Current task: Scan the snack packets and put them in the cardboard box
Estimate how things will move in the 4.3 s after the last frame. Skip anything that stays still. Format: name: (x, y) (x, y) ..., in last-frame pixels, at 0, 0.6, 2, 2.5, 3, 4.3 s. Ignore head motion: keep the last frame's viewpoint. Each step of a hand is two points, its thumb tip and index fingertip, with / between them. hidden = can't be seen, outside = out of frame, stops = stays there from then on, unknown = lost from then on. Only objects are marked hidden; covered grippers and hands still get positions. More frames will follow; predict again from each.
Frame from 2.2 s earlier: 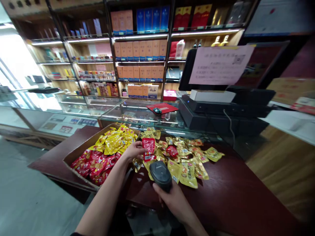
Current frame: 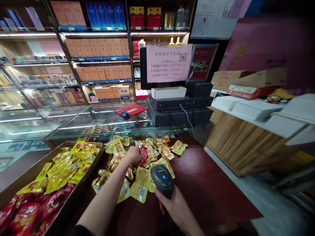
black handheld barcode scanner: (162, 181) (146, 191) (109, 198) (92, 207) (124, 194) (156, 184)
red snack packet: (143, 155) (137, 157) (30, 196) hidden hidden hidden
left hand: (142, 160)/(141, 156) (141, 160)/(138, 157) (35, 200)/(35, 198) (12, 219)/(20, 208) (91, 183)/(93, 177) unknown
right hand: (154, 188)/(158, 189) (136, 201)/(140, 195) (96, 214)/(109, 218) (77, 225)/(92, 221) (111, 208)/(122, 200) (148, 190)/(153, 193)

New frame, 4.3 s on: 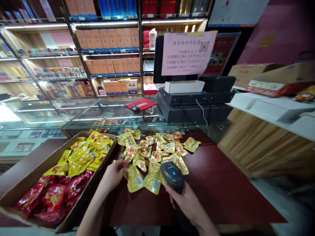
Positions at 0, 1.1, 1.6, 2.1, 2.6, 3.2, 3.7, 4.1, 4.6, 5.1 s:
black handheld barcode scanner: (172, 178) (150, 188) (149, 189) (147, 185) (134, 172) (119, 166) (134, 174) (158, 186) (184, 198) (176, 206)
small yellow snack packet: (134, 178) (130, 166) (133, 162) (127, 157) (115, 149) (87, 150) (91, 155) stops
shallow cardboard box of snacks: (66, 178) (66, 178) (66, 178) (66, 178) (66, 178) (22, 179) (41, 164) stops
right hand: (164, 183)/(168, 186) (142, 199)/(146, 194) (141, 201)/(144, 192) (138, 197)/(142, 188) (124, 180)/(131, 179) (108, 173)/(117, 170) (124, 182)/(131, 180) (148, 195)/(153, 192) (175, 204)/(179, 208) (167, 215)/(171, 214)

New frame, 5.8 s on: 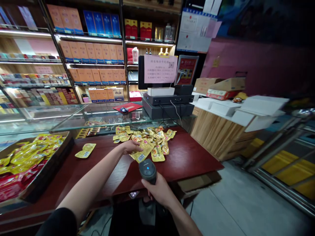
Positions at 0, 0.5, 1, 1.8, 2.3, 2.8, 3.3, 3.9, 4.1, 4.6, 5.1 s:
black handheld barcode scanner: (148, 172) (149, 172) (133, 162) (129, 124) (145, 118) (138, 124) (141, 122) (143, 117) (141, 120) (138, 122) (138, 121)
long yellow snack packet: (143, 152) (143, 152) (104, 151) (78, 160) stops
small yellow snack packet: hidden hidden hidden hidden (129, 125) (127, 119) (131, 118) (134, 111) (131, 112) (132, 113) (108, 120)
left hand: (145, 150)/(143, 148) (145, 151)/(144, 149) (106, 149)/(107, 149) (113, 138)/(114, 136) (131, 129)/(131, 129) (129, 122)/(128, 125) (133, 122)/(132, 121) (137, 121)/(137, 119) (134, 121)/(134, 119) (134, 124)/(135, 121) (110, 129)/(107, 127)
right hand: (142, 180)/(145, 177) (142, 180)/(147, 178) (126, 171)/(130, 168) (124, 129)/(127, 126) (141, 122)/(143, 122) (135, 128)/(138, 129) (137, 125)/(138, 126) (139, 120)/(140, 122) (137, 123)/(139, 125) (134, 126)/(137, 128) (134, 126)/(138, 129)

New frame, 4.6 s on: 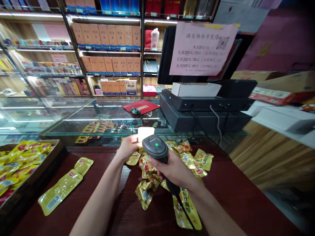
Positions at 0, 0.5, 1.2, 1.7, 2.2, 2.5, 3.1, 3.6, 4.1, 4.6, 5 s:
black handheld barcode scanner: (156, 149) (157, 153) (164, 151) (169, 147) (162, 149) (160, 151) (152, 158) (151, 159) (152, 158) (155, 158) (153, 166)
small yellow snack packet: (146, 136) (102, 148) (83, 170) (72, 172) (72, 172) (72, 172) (72, 172) (72, 172) (72, 172) (72, 172) hidden
small yellow snack packet: hidden (126, 143) (126, 143) (126, 143) (120, 144) (118, 146) (133, 138) (133, 138) (134, 138) (117, 141) (47, 170)
left hand: (147, 145)/(148, 138) (107, 152)/(106, 143) (92, 166)/(93, 157) (134, 154)/(131, 147) (116, 139)/(118, 145) (120, 141)/(119, 143) (134, 136)/(133, 133) (133, 136)/(133, 133) (134, 137)/(133, 133) (117, 141)/(116, 136) (50, 172)/(49, 166)
right hand: (148, 160)/(153, 161) (147, 164)/(155, 168) (152, 166)/(159, 168) (159, 159)/(165, 164) (153, 160)/(161, 163) (151, 162)/(157, 164) (147, 173)/(147, 165) (148, 174)/(148, 169) (148, 173)/(147, 166) (148, 174)/(150, 168) (144, 185)/(155, 183)

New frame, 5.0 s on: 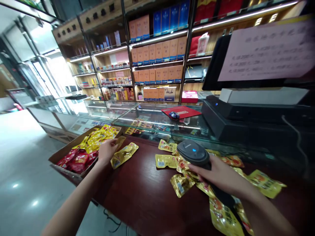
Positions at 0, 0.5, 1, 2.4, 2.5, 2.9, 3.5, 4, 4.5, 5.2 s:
black handheld barcode scanner: (194, 155) (198, 156) (211, 153) (192, 158) (192, 158) (192, 157) (194, 156) (192, 160) (201, 158) (228, 149)
small yellow snack packet: (119, 143) (122, 155) hidden hidden hidden hidden hidden hidden hidden hidden
small yellow snack packet: (166, 161) (166, 161) (170, 162) (177, 139) (177, 139) (176, 139) (159, 139) (119, 145) (125, 151) hidden
small yellow snack packet: (167, 146) (167, 146) (167, 146) (167, 146) (167, 146) (167, 146) (167, 146) (167, 146) (167, 146) (175, 147)
left hand: (120, 144)/(119, 141) (124, 151)/(123, 152) (166, 159)/(166, 152) (180, 137)/(173, 134) (180, 137)/(173, 134) (179, 138)/(173, 135) (161, 137)/(156, 135) (122, 143)/(120, 140) (126, 145)/(126, 141) (172, 151)/(174, 144)
right hand: (186, 164)/(195, 170) (190, 167)/(197, 169) (203, 163)/(207, 165) (188, 168)/(187, 165) (188, 167)/(187, 164) (188, 167)/(187, 163) (187, 166)/(192, 167) (183, 170)/(191, 175) (192, 168)/(199, 175) (216, 159)/(218, 164)

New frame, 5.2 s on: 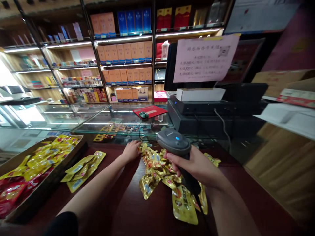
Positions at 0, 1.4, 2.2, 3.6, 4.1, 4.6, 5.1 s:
black handheld barcode scanner: (174, 144) (168, 146) (164, 149) (163, 152) (204, 158) (232, 202) outside
small yellow snack packet: (144, 147) (148, 141) (146, 141) (71, 170) hidden hidden hidden
long yellow snack packet with black lettering: (184, 205) (184, 205) (184, 205) (184, 205) (184, 205) (178, 190) (150, 196)
left hand: (141, 151)/(143, 144) (148, 144)/(149, 143) (147, 144)/(148, 143) (118, 169)/(122, 165) (193, 206)/(189, 188) (169, 203)/(179, 199) (146, 198)/(151, 194)
right hand: (164, 156)/(168, 159) (164, 159)/(168, 159) (161, 162)/(166, 162) (157, 166)/(165, 169) (194, 170)/(201, 175) (218, 219)/(225, 223) outside

